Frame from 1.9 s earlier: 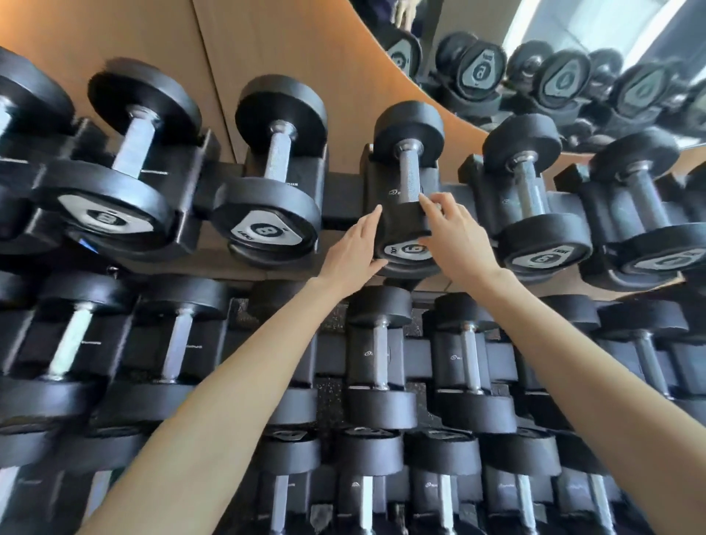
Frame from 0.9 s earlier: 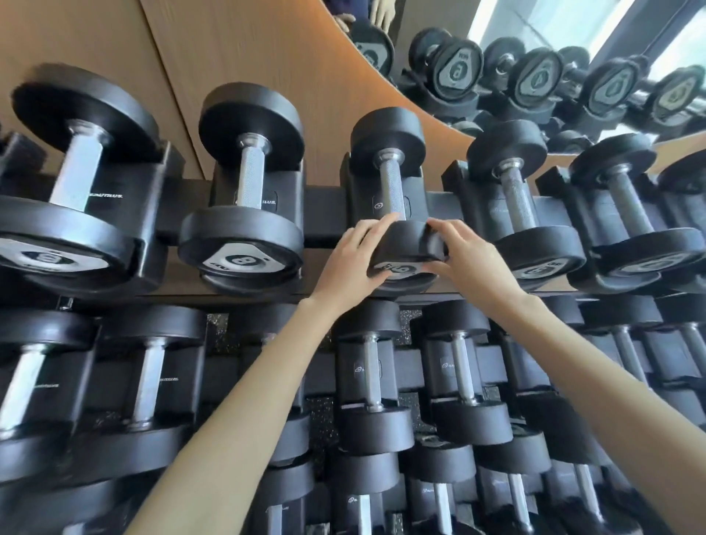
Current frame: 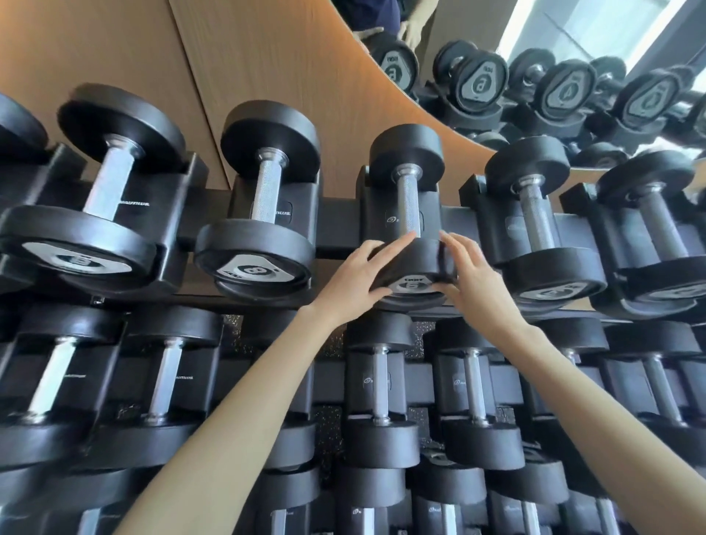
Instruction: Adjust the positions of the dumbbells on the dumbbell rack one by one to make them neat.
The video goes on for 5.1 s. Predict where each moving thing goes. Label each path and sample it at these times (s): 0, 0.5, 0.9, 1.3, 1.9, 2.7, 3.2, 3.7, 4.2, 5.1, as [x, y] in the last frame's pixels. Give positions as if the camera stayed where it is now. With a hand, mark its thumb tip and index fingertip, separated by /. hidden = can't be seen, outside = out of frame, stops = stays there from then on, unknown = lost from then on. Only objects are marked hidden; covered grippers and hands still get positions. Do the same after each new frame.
left hand: [387, 288]/[410, 230] [384, 278]/[430, 230] [381, 289]/[403, 233] [375, 282]/[405, 234] [247, 391]/[230, 335] [228, 281]/[216, 226] [217, 267]/[237, 212] [232, 278]/[224, 229] [223, 273]/[237, 215] [238, 278]/[233, 216]
right hand: [438, 286]/[440, 234] [433, 288]/[443, 239] [436, 279]/[422, 230] [439, 294]/[445, 235] [381, 356]/[375, 306] [258, 252]/[258, 203] [287, 258]/[286, 219] [260, 263]/[260, 208] [280, 260]/[288, 219] [249, 254]/[259, 221]

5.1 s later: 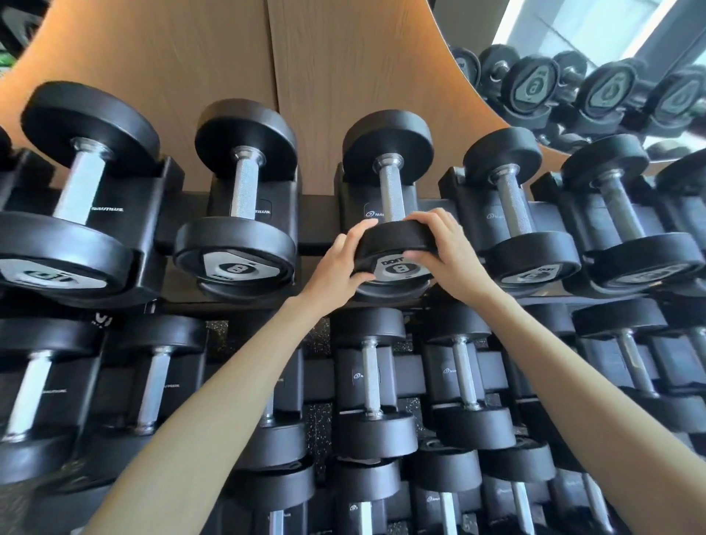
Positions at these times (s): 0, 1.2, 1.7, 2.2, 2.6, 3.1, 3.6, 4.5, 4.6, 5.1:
left hand: [373, 277]/[376, 219] [316, 315]/[312, 274] [218, 353]/[203, 305] [198, 279]/[177, 217] [219, 284]/[201, 256] [199, 256]/[207, 224] [223, 282]/[204, 252] [211, 271]/[206, 226] [209, 267]/[199, 225] [207, 253]/[205, 218]
right hand: [404, 253]/[408, 222] [428, 294]/[431, 247] [348, 345]/[337, 298] [228, 260]/[228, 209] [229, 251]/[233, 209] [269, 258]/[278, 223] [195, 258]/[206, 215] [234, 250]/[257, 226] [232, 253]/[254, 226] [203, 244]/[227, 213]

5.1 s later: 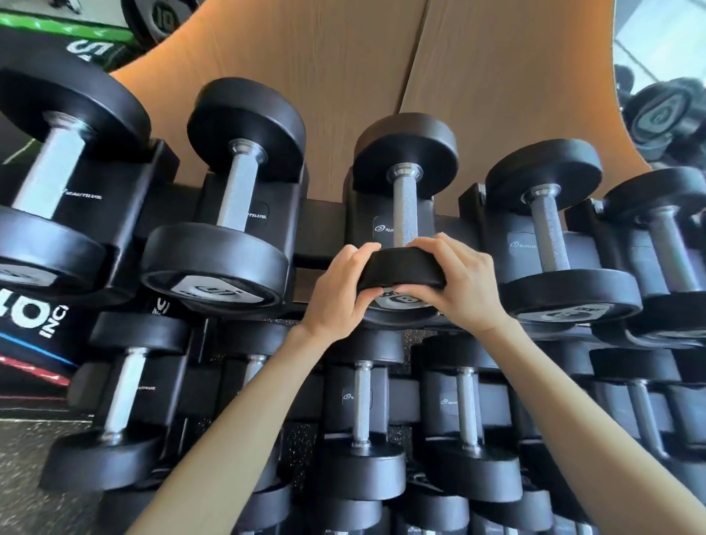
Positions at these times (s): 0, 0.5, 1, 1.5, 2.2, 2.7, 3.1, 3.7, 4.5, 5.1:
left hand: [379, 281]/[377, 243] [444, 283]/[430, 238] [389, 263]/[381, 251] [452, 279]/[416, 246] [376, 286]/[375, 257] [394, 268]/[385, 242] [363, 269]/[356, 256] [393, 272]/[377, 245] [376, 273]/[364, 246] [259, 378]/[249, 321]
right hand: [395, 277]/[412, 242] [451, 282]/[454, 260] [385, 279]/[396, 240] [462, 263]/[447, 254] [442, 284]/[445, 249] [414, 300]/[434, 262] [412, 291]/[431, 242] [422, 292]/[440, 272] [428, 311]/[457, 247] [397, 367]/[403, 301]

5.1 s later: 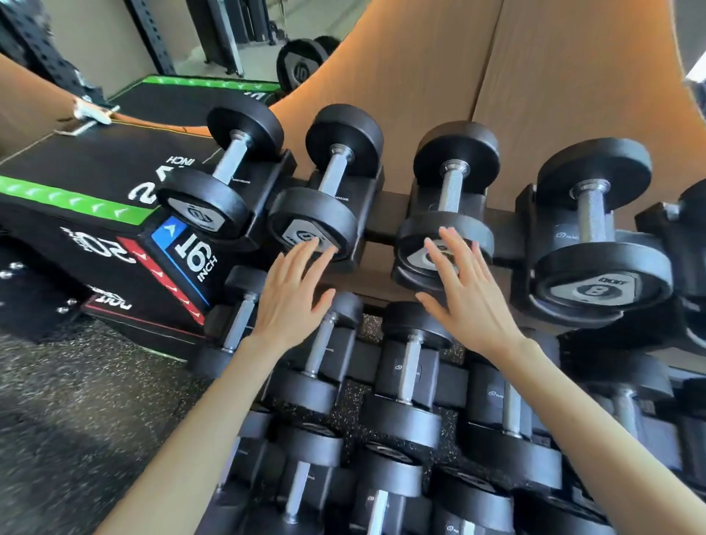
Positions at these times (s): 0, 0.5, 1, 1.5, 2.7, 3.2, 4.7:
left hand: [328, 288]/[327, 248] [280, 248]/[278, 214] [296, 238]/[291, 190] [288, 223]/[290, 196] [283, 205]/[294, 185] [270, 205]/[292, 192] [291, 218]/[291, 202]
right hand: [423, 293]/[431, 244] [348, 284]/[357, 241] [316, 227]/[327, 187] [304, 221]/[320, 189] [322, 217]/[335, 195] [282, 209]/[302, 186] [327, 199]/[323, 199]

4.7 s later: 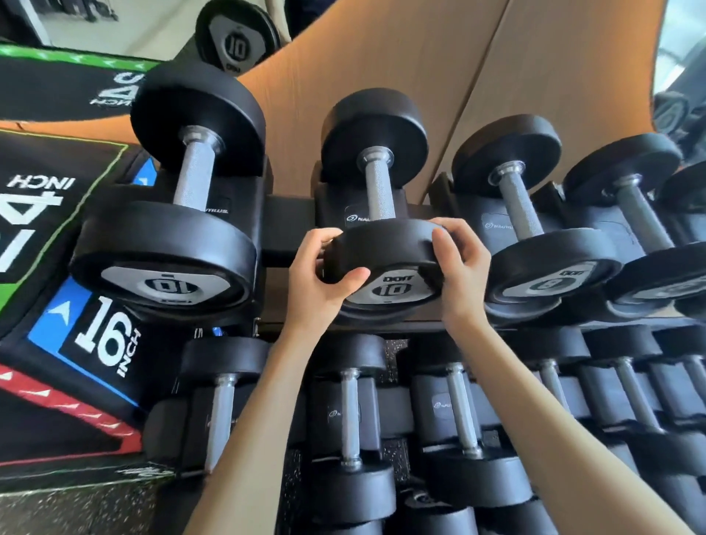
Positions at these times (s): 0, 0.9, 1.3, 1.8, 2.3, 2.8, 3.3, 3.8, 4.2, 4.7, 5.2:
left hand: [365, 265]/[350, 239] [350, 294]/[320, 241] [288, 449]/[272, 367] [118, 418]/[84, 338] [128, 283]/[93, 212] [134, 279]/[95, 209] [113, 246]/[121, 215] [147, 256]/[144, 194] [71, 249]/[101, 219] [84, 239]/[128, 216] [121, 241]/[124, 201]
right hand: [430, 230]/[420, 230] [410, 309]/[445, 250] [425, 438]/[440, 345] [327, 410]/[339, 319] [197, 284]/[212, 211] [112, 253]/[150, 196] [135, 237]/[180, 209] [206, 253]/[224, 236] [97, 234]/[145, 215] [186, 232]/[200, 219] [212, 237]/[218, 234]

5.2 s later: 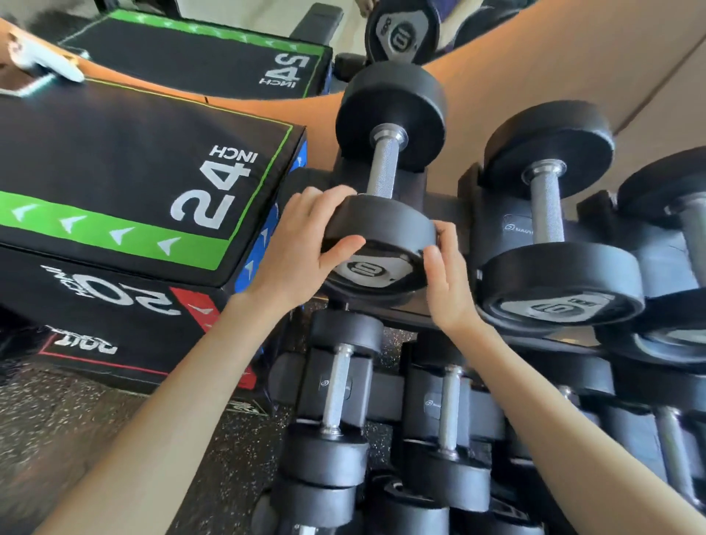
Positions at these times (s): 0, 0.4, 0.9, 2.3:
left hand: [359, 229]/[348, 192] [323, 245]/[322, 219] [350, 246]/[344, 211] [378, 227]/[364, 201]
right hand: [424, 236]/[416, 231] [333, 233]/[362, 201] [380, 226]/[396, 203] [399, 229]/[413, 225]

